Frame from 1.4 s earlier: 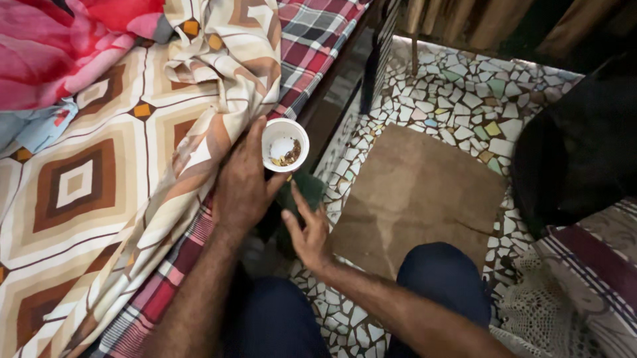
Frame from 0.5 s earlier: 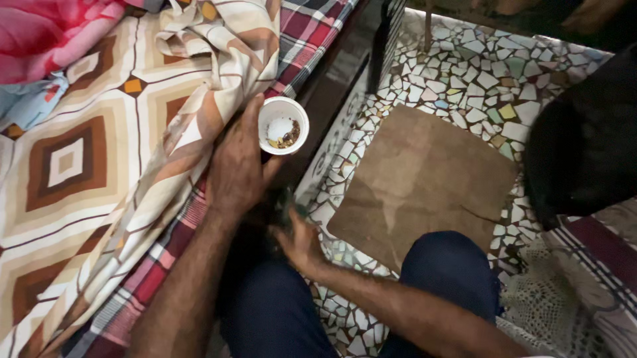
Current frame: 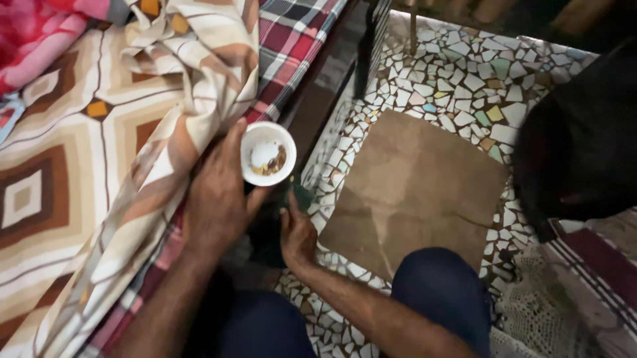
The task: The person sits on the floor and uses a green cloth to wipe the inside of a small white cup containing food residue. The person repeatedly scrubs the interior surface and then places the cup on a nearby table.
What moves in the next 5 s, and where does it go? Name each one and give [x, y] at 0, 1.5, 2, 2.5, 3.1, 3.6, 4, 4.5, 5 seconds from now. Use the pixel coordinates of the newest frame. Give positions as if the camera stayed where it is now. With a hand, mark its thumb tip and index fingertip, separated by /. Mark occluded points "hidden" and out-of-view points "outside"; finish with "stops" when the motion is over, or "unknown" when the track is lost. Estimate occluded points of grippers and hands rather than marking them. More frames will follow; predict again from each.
small white plastic cup: [267, 154] [269, 151] [275, 152] [278, 155] [281, 167] [248, 171] [145, 166] [318, 247] [350, 275]
green cloth with yellow print: [295, 197] [285, 214] [293, 205] [287, 216] [330, 242] [375, 256] [380, 210] [375, 225] [364, 221]
left hand: [268, 183]/[238, 121] [273, 176]/[242, 118] [278, 176]/[248, 119] [279, 183]/[255, 123] [281, 191]/[261, 135] [268, 193]/[217, 142] [175, 183]/[114, 151] [330, 273]/[302, 215] [352, 309]/[351, 245]
right hand: [284, 208]/[293, 186] [272, 230]/[281, 202] [278, 223]/[288, 189] [278, 228]/[285, 203] [342, 220]/[354, 199] [397, 228]/[386, 218] [383, 219]/[382, 203] [388, 213]/[389, 195] [363, 239]/[364, 201]

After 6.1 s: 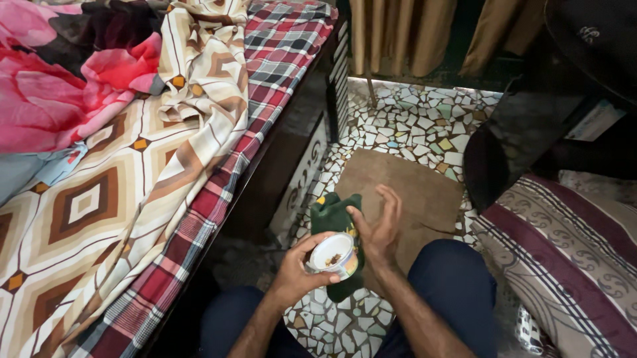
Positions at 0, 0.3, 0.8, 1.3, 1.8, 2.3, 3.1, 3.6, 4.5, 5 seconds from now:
small white plastic cup: [333, 256] [337, 253] [347, 262] [311, 225] [307, 216] [296, 216] [248, 159] [247, 160] [238, 160] [239, 160]
green cloth with yellow print: [333, 224] [330, 216] [339, 217] [364, 233] [394, 206] [321, 193] [282, 171] [287, 179] [282, 196] [266, 224]
left hand: [338, 279]/[335, 237] [344, 279]/[338, 236] [348, 289]/[347, 245] [322, 244]/[299, 203] [315, 235]/[297, 195] [312, 231]/[282, 196] [260, 172]/[228, 141] [261, 175]/[226, 142] [256, 174]/[221, 145] [256, 175]/[219, 145]
right hand: [351, 209]/[376, 191] [346, 210]/[335, 208] [337, 217]/[330, 211] [352, 208]/[362, 186] [321, 208]/[311, 176] [317, 206]/[319, 180] [275, 171]/[294, 155] [283, 153]/[295, 136] [274, 181]/[268, 157] [262, 220]/[258, 190]

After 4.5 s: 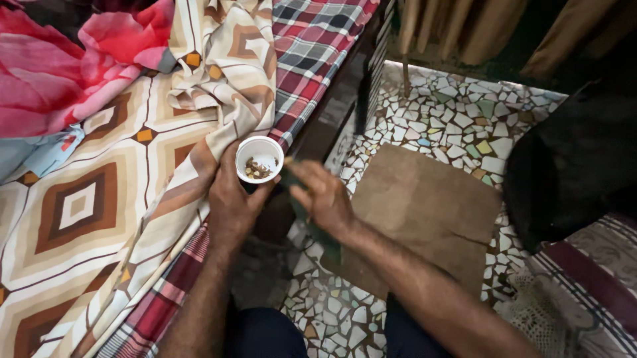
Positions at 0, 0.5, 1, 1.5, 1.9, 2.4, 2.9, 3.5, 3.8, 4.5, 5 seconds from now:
green cloth with yellow print: [304, 204] [284, 235] [279, 244] [278, 217] [281, 182] [293, 147] [293, 164] [288, 240] [305, 202] [302, 195] [291, 195]
right hand: [296, 186]/[292, 159] [279, 229]/[278, 197] [274, 239]/[275, 209] [263, 236]/[272, 197] [298, 198]/[290, 159] [308, 169]/[292, 139] [302, 187]/[299, 143] [289, 216]/[305, 194] [311, 182]/[325, 162] [302, 189]/[319, 158] [284, 214]/[292, 172]

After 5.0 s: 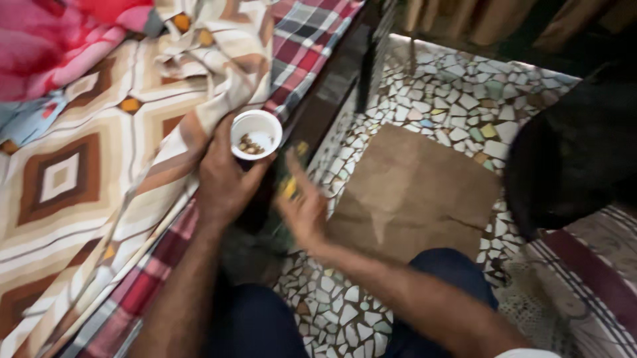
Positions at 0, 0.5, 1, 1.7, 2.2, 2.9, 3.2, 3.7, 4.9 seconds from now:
green cloth with yellow print: [289, 177] [291, 158] [291, 150] [288, 156] [291, 161] [301, 153] [296, 149] [299, 126] [334, 130]
right hand: [281, 197]/[290, 153] [283, 180]/[293, 134] [285, 172]/[295, 123] [284, 177]/[291, 130] [288, 180]/[294, 134] [299, 171]/[296, 126] [296, 181]/[283, 137] [304, 157]/[311, 117] [338, 120]/[355, 90]

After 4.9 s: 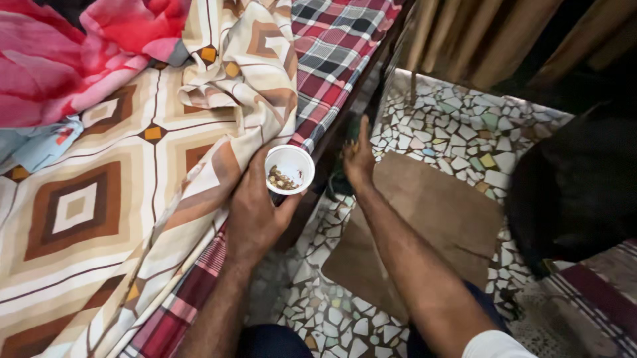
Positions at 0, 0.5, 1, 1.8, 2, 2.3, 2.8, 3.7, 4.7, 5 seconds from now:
small white plastic cup: [289, 170] [286, 169] [298, 173] [319, 123] [318, 124] [319, 133] [312, 130] [309, 117] stops
green cloth with yellow print: [345, 154] [287, 268] [342, 172] [358, 146] [339, 148] [361, 106] [350, 113] [357, 124] [341, 138] [335, 198]
left hand: [301, 190]/[268, 144] [300, 188]/[269, 143] [306, 192]/[282, 146] [328, 144]/[301, 97] [330, 143]/[302, 101] [328, 150]/[296, 107] [323, 148]/[288, 105] [323, 137]/[287, 95] stops
right hand: [349, 145]/[366, 116] [294, 284]/[292, 246] [359, 199]/[341, 158] [356, 158]/[374, 111] [331, 174]/[341, 132] [362, 129]/[354, 94] [366, 133]/[339, 109] [358, 134]/[335, 126] [354, 163]/[338, 130] [315, 208]/[297, 202]

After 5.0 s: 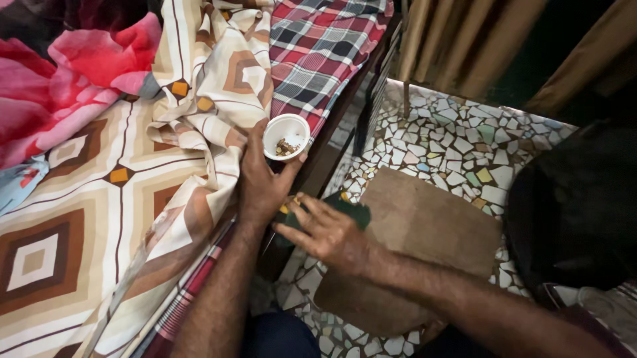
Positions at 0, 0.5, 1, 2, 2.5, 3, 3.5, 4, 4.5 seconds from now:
small white plastic cup: [286, 138] [290, 139] [298, 145] [301, 144] [301, 146] [302, 143] [306, 145] [305, 141] [305, 130]
green cloth with yellow print: [318, 217] [304, 202] [308, 193] [327, 192] [357, 109] [377, 95] [371, 183] [349, 153] [355, 86]
left hand: [302, 155]/[267, 119] [305, 156]/[269, 117] [308, 164]/[278, 121] [311, 164]/[282, 120] [311, 166]/[282, 122] [309, 165]/[279, 119] [314, 167]/[289, 120] [312, 159]/[287, 115] [311, 151]/[285, 105]
right hand: [299, 227]/[280, 223] [309, 224]/[331, 176] [314, 211]/[330, 164] [328, 191]/[347, 164] [356, 125]/[369, 98] [385, 99]/[379, 91] [369, 160]/[369, 137] [355, 137]/[357, 100] [357, 103]/[359, 78]

